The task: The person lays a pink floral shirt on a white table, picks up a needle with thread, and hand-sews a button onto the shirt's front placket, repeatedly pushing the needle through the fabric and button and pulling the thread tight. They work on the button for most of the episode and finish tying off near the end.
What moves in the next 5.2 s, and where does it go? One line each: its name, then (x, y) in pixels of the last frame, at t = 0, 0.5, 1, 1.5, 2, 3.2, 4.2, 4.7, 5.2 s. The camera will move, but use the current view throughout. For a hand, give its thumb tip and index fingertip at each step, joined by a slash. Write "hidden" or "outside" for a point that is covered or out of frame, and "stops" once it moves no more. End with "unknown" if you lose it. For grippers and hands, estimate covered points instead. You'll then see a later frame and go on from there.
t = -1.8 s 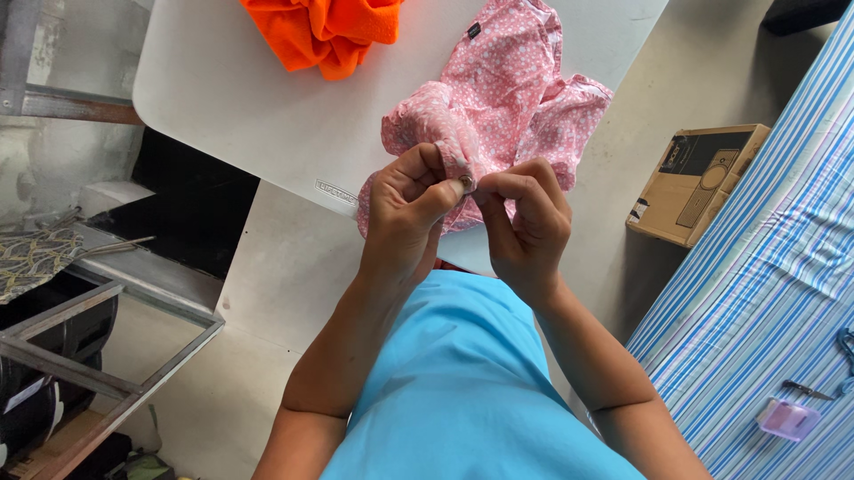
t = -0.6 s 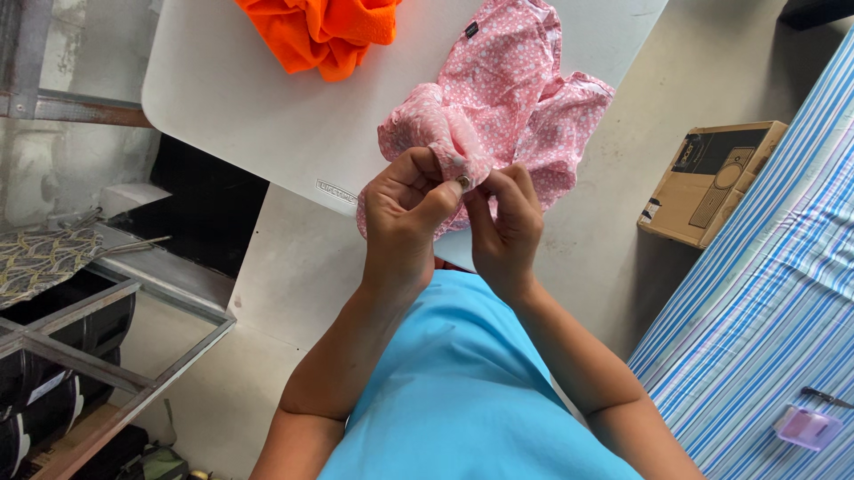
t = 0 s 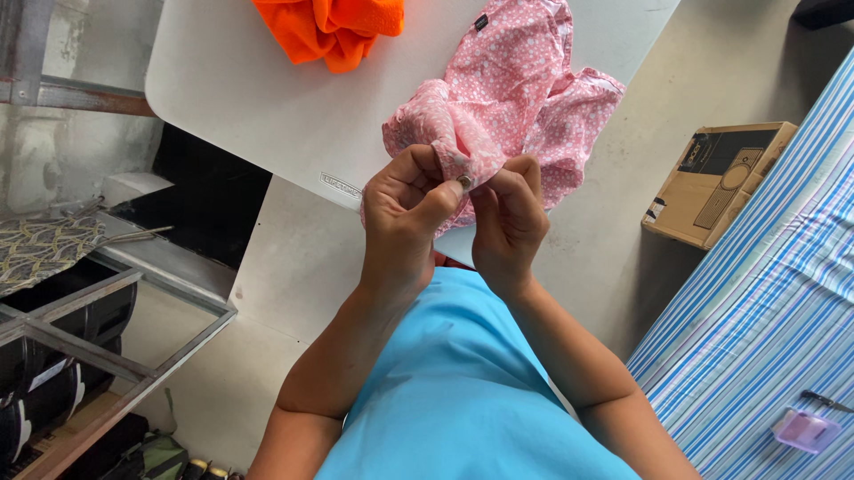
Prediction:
needle with thread: (474, 187) (480, 190) (490, 196) (494, 195) (490, 196) hidden hidden hidden hidden
left hand: (453, 183)/(456, 170) (460, 185)/(464, 168) (465, 190)/(472, 169) (473, 187)/(478, 172) (472, 187)/(478, 172) (465, 176)/(461, 169) (463, 177)/(463, 165) (460, 169)/(459, 165) (468, 173)/(461, 172)
right hand: (473, 182)/(471, 178) (478, 179)/(482, 180) (484, 182)/(490, 184) (493, 179)/(497, 182) (492, 182)/(496, 178) (476, 180)/(478, 175) (474, 178)/(476, 177) (480, 174)/(477, 170) (488, 171)/(484, 172)

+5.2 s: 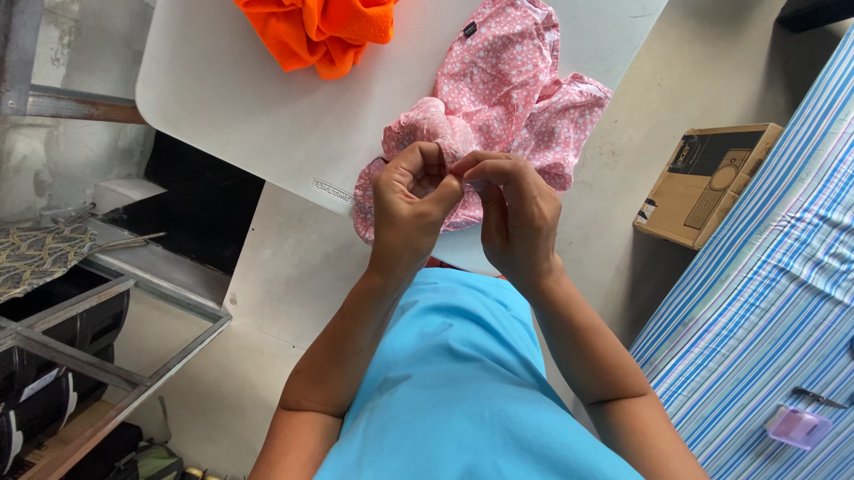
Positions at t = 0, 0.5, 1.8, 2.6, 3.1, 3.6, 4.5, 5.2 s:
needle with thread: hidden hidden (467, 171) (459, 173) (451, 165) hidden hidden (451, 149)
left hand: (460, 174)/(454, 173) (458, 177)/(460, 167) (450, 174)/(447, 162) (444, 170)/(441, 164) (448, 165)/(437, 157) (451, 170)/(439, 161) (452, 164)/(456, 159) (434, 153)/(434, 144)
right hand: (480, 171)/(476, 173) (472, 179)/(471, 181) (481, 171)/(480, 165) (479, 179)/(469, 168) (471, 182)/(459, 167) (460, 182)/(451, 168) (457, 166)/(459, 149) (467, 175)/(455, 152)

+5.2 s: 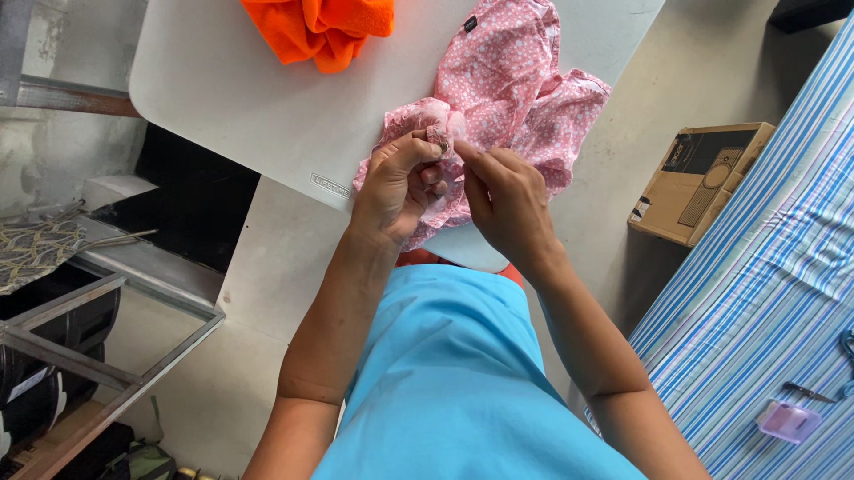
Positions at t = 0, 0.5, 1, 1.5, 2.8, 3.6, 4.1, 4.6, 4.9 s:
needle with thread: (452, 144) (454, 158) (458, 172) (457, 159) (451, 160) hidden hidden hidden hidden
right hand: (468, 170)/(456, 147) (454, 172)/(465, 158) (463, 175)/(473, 172) (458, 162)/(466, 158) (463, 187)/(444, 166) (477, 159)/(487, 117) (468, 165)/(488, 112) (464, 169)/(476, 119) (464, 175)/(487, 108)

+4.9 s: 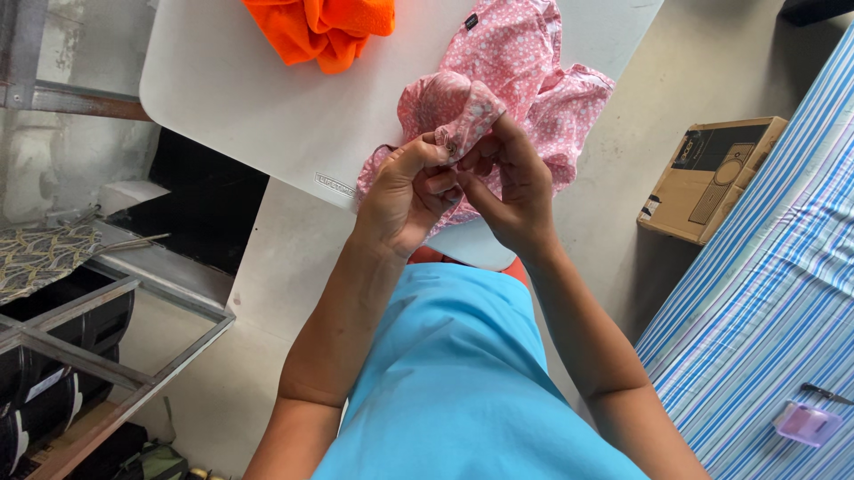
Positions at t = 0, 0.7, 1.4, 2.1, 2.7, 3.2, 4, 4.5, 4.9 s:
needle with thread: hidden hidden (433, 154) (436, 168) (438, 184) (440, 185) (441, 187) (441, 187) (451, 169)
left hand: (437, 150)/(440, 145) (438, 157)/(437, 162) (409, 137)/(409, 134) (387, 124)/(382, 123) (385, 121)/(381, 117) stops
right hand: (462, 175)/(483, 108) (462, 190)/(456, 124) (468, 201)/(450, 158) (472, 204)/(449, 181) (472, 209)/(448, 192) (472, 210)/(449, 193) (472, 210)/(450, 196) (472, 210)/(451, 195) (474, 199)/(468, 178)

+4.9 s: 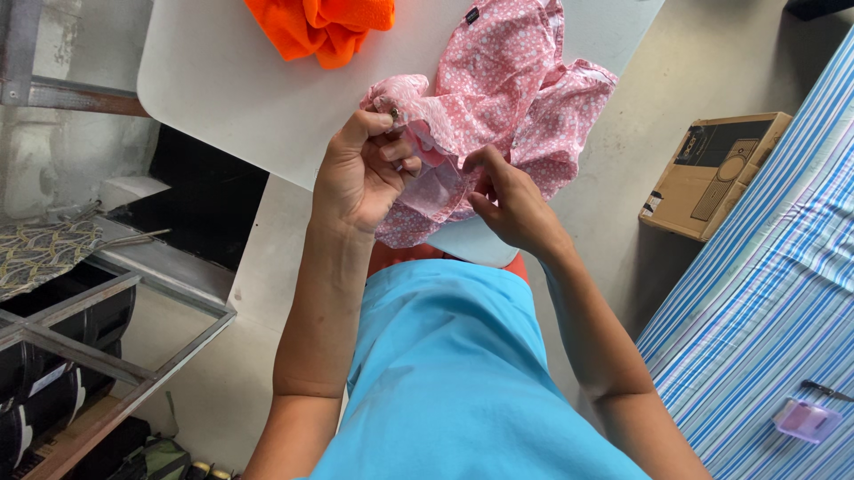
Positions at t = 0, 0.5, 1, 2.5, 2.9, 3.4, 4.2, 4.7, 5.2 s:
needle with thread: (451, 165) (437, 179) (430, 176) (447, 159) (450, 160) (456, 164) (461, 167) (467, 167) (471, 168)
left hand: (385, 118)/(377, 112) (392, 124)/(390, 121) (413, 134)/(415, 124) (434, 148)/(430, 141) (435, 150)/(431, 146) (441, 156)/(434, 152) (443, 161)/(445, 150) (450, 161)/(451, 154) (455, 161)/(460, 150)
right hand: (474, 195)/(469, 174) (471, 199)/(444, 194) (451, 190)/(442, 177) (450, 167)/(449, 160) (455, 167)/(455, 159) (461, 169)/(460, 163) (463, 169)/(466, 165) (468, 171)/(470, 168) (470, 169)/(472, 168)

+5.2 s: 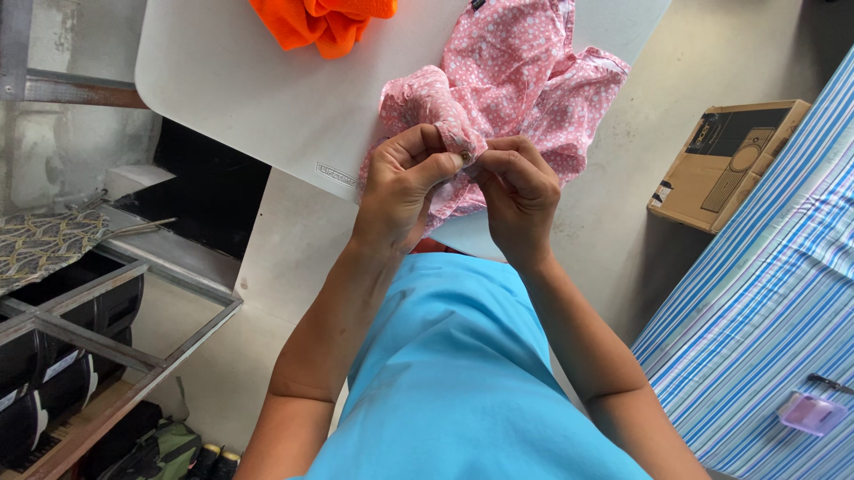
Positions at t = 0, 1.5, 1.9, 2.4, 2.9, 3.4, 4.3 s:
pink floral shirt: (502, 89) (496, 86) (492, 84) (490, 86) (490, 86) (482, 88) (480, 90)
needle with thread: (471, 163) hidden hidden hidden hidden hidden (519, 158)
left hand: (455, 155)/(460, 144) (450, 154)/(450, 149) (453, 153)/(450, 147) (454, 154)/(454, 145) (468, 151)/(466, 148) (464, 149)/(462, 146) (440, 136)/(441, 128)
right hand: (471, 164)/(473, 163) (460, 164)/(458, 150) (460, 157)/(461, 151) (465, 152)/(466, 149) (482, 142)/(483, 145) (478, 149)/(472, 149) (547, 151)/(556, 142)

